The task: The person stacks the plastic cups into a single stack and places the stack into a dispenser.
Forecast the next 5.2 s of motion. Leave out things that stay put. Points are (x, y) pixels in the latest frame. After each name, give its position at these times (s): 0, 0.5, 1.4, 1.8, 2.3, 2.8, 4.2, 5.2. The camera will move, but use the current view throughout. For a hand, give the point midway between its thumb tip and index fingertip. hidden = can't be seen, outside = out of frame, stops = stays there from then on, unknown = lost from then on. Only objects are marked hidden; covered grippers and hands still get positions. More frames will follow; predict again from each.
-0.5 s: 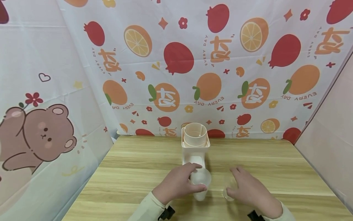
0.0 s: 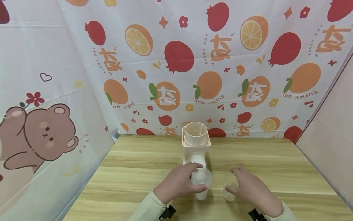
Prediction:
single clear plastic cup: (230, 185) (228, 185) (225, 184) (224, 184) (224, 182) (224, 174) (209, 172) (207, 173)
left hand: (195, 179) (195, 180) (193, 182) stops
right hand: (218, 182) (216, 180) (213, 181) (212, 180) (213, 180) (213, 169) (204, 170) (201, 172)

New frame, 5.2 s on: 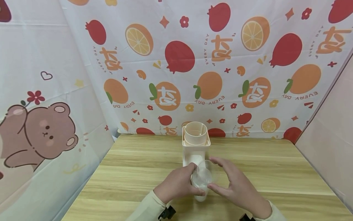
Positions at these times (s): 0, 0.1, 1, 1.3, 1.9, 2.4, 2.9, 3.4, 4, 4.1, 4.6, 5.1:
stack of translucent plastic cups: (200, 184) (200, 184) (202, 183) (202, 183) (203, 183) (202, 183) (202, 183) (199, 168) (194, 139) (193, 134) (197, 121) (196, 124)
left hand: (191, 185) (191, 185) (193, 181) (192, 183) (186, 189) (184, 190) (185, 190) (187, 177) (182, 147) (180, 142) (181, 132) (182, 136)
right hand: (200, 172) (200, 173) (203, 174) (203, 178) (200, 185) (199, 188) (198, 188) (197, 174) (196, 151) (195, 149) (194, 136) (194, 139)

